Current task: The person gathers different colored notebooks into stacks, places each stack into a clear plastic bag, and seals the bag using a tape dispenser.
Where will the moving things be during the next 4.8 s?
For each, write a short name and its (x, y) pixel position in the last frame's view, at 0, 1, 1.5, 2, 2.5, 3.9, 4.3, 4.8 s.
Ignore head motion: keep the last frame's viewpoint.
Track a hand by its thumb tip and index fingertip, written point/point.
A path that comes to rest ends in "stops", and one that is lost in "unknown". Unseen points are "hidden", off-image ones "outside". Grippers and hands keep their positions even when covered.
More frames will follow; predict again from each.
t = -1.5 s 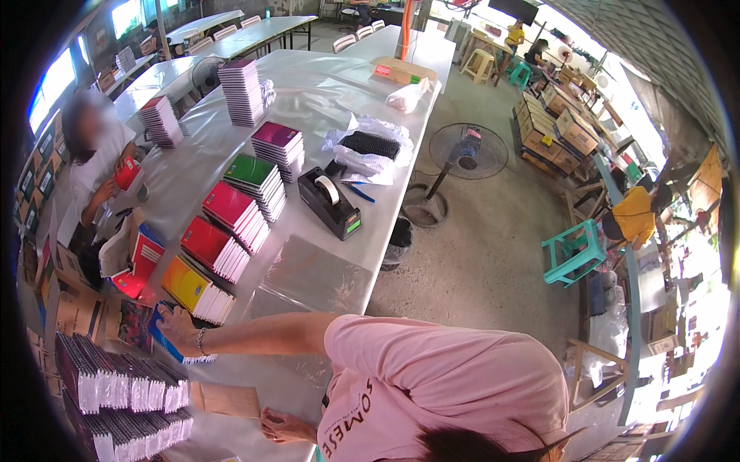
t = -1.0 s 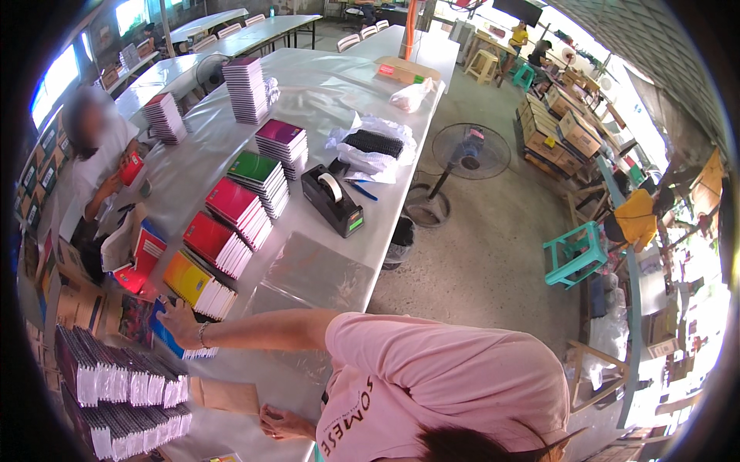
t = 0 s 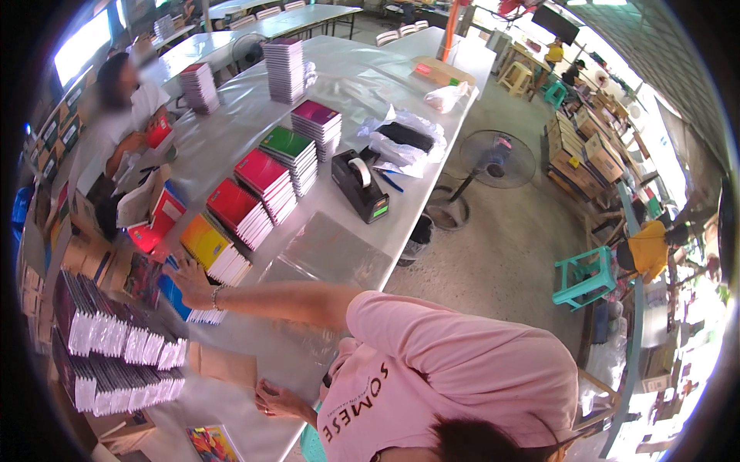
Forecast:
blue spiral notebook: (176, 290) (224, 350) (241, 341) (245, 330) (276, 318) hidden hidden hidden
yellow spiral notebook: (205, 241) (205, 241) (205, 241) (207, 274) (283, 305) (312, 265) (306, 268) (307, 270)
red spiral notebook: (231, 203) (231, 203) (231, 203) (231, 203) (231, 203) (300, 282) (309, 271) (310, 274)
left hand: (265, 382)/(262, 382) (214, 353)/(215, 339) (230, 344)/(235, 334) (223, 339)/(233, 322) (273, 310)/(271, 304) (270, 294)/(279, 271) (298, 273)/(299, 266) (299, 275)/(301, 269)
right hand: (187, 290)/(168, 272) (230, 341)/(197, 314) (212, 246)/(209, 223) (224, 280)/(201, 245) (243, 240)/(225, 222) (290, 238)/(289, 245) (267, 177)/(257, 180) (265, 197)/(250, 199)

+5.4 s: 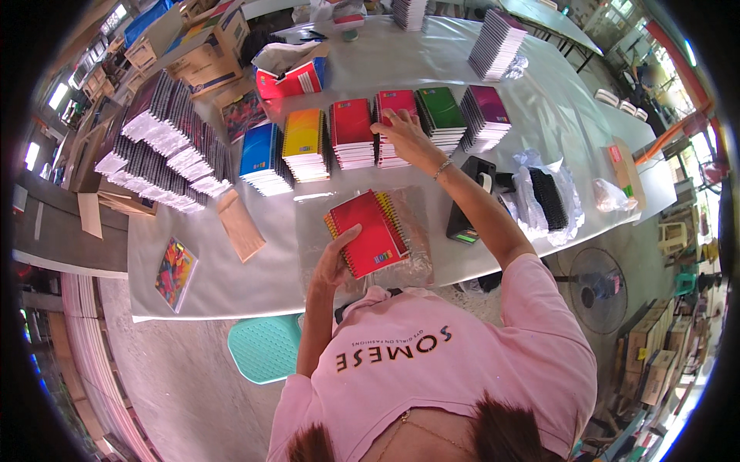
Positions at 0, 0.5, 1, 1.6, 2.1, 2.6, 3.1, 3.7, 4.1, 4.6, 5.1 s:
yellow spiral notebook: (369, 230) (364, 220) (361, 200) (369, 205) (374, 204) (426, 233) (416, 229) hidden hidden hidden hidden
red spiral notebook: (367, 233) (362, 224) (359, 202) hidden hidden hidden hidden hidden hidden hidden hidden
pink spiral notebook: (398, 110) (398, 110) (399, 109) (362, 208) (370, 207) (412, 231) (404, 229) (385, 229) hidden hidden hidden
green spiral notebook: (441, 107) (441, 107) (441, 107) (441, 107) (437, 100) (391, 245) (391, 240) (369, 238) (354, 269) hidden hidden
purple spiral notebook: (489, 105) (489, 105) (489, 105) (489, 105) (489, 105) (489, 105) (483, 105) (383, 201) (351, 264) hidden hidden
left hand: (355, 227)/(364, 222) (351, 218)/(359, 213) (342, 193)/(355, 189) (351, 202)/(357, 197) (349, 196)/(361, 194) (386, 225)/(396, 232) (390, 227)/(393, 226) (344, 218)/(366, 214) (347, 243)/(361, 248) (310, 242)/(334, 232) (345, 261)/(333, 226)
right hand: (395, 136)/(374, 128) (392, 137)/(386, 121) (415, 132)/(404, 115) (430, 117)/(432, 100) (448, 101)/(457, 90) (406, 129)/(406, 116) (482, 104)/(491, 111) (398, 205)/(403, 197) (378, 293)/(364, 266) (347, 267)/(362, 226) (357, 266)/(366, 222)

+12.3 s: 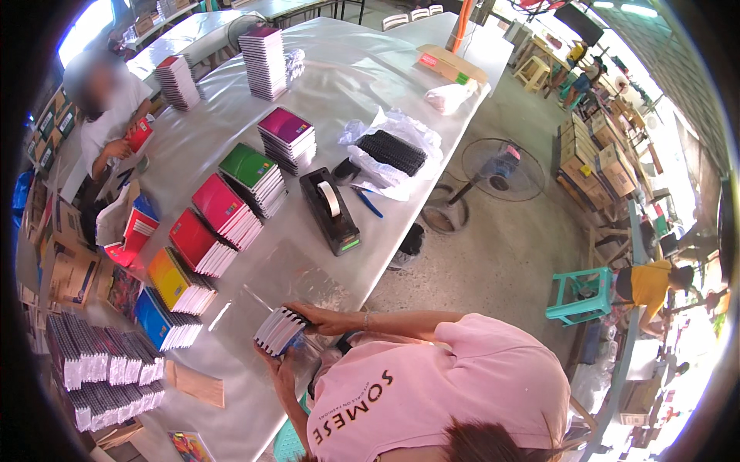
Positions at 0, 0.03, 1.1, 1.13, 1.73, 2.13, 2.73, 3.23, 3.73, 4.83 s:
blue spiral notebook: (291, 340) (291, 340) (302, 337) (303, 337) (305, 334) (301, 338) (299, 330) (278, 313) stops
left hand: (291, 350)/(254, 336) (290, 350)/(253, 336) (298, 345)/(261, 330) (298, 344)/(261, 329) (298, 341)/(257, 326) (299, 341)/(259, 322) (295, 341)/(263, 327) (270, 324)/(266, 320) (277, 325)/(261, 323) (264, 351)/(241, 355)
right hand: (305, 335)/(281, 305) (305, 335)/(281, 305) (311, 330)/(291, 300) (311, 329)/(291, 299) (277, 300)/(256, 270) (250, 311)/(243, 298) (306, 326)/(290, 298) (285, 313)/(286, 308) (285, 311)/(290, 301) (321, 291)/(324, 266)

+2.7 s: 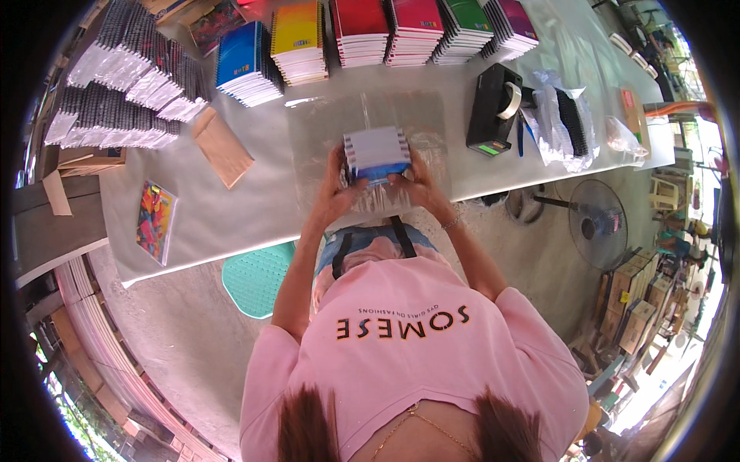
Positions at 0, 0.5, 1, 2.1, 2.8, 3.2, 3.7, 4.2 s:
blue spiral notebook: (379, 173) (371, 143) stops
left hand: (365, 180)/(345, 142) (355, 146)/(346, 139) (361, 152)/(340, 139) (322, 164)/(294, 151) (322, 180)/(303, 167) (318, 185)/(316, 187) (321, 148)/(319, 150) (330, 141)/(326, 130)
right hand: (390, 177)/(397, 140) (385, 148)/(382, 145) (385, 147)/(392, 143) (425, 160)/(445, 144) (423, 169)/(432, 149) (427, 175)/(441, 157) (425, 144)/(426, 143) (419, 140)/(420, 142)

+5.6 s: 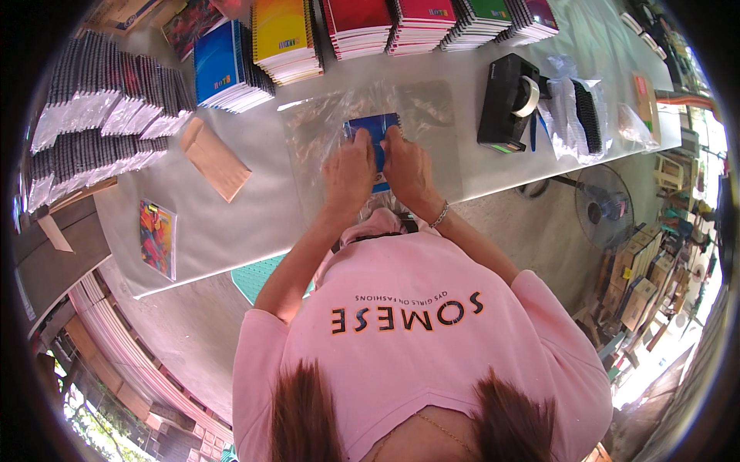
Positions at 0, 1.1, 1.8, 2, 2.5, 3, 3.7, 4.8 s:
piece of clear tape: hidden hidden hidden hidden hidden (517, 137) (403, 146) hidden
left hand: (368, 148)/(364, 146) (385, 181)/(376, 127) (385, 179)/(372, 124) (381, 177)/(369, 126) (371, 161)/(367, 134) unknown
right hand: (386, 144)/(391, 143) (384, 141)/(390, 140) (390, 169)/(385, 138) (382, 172)/(377, 130) (467, 128)/(480, 116) (525, 131)/(519, 134) (409, 150)/(412, 145) (389, 144)/(401, 119)

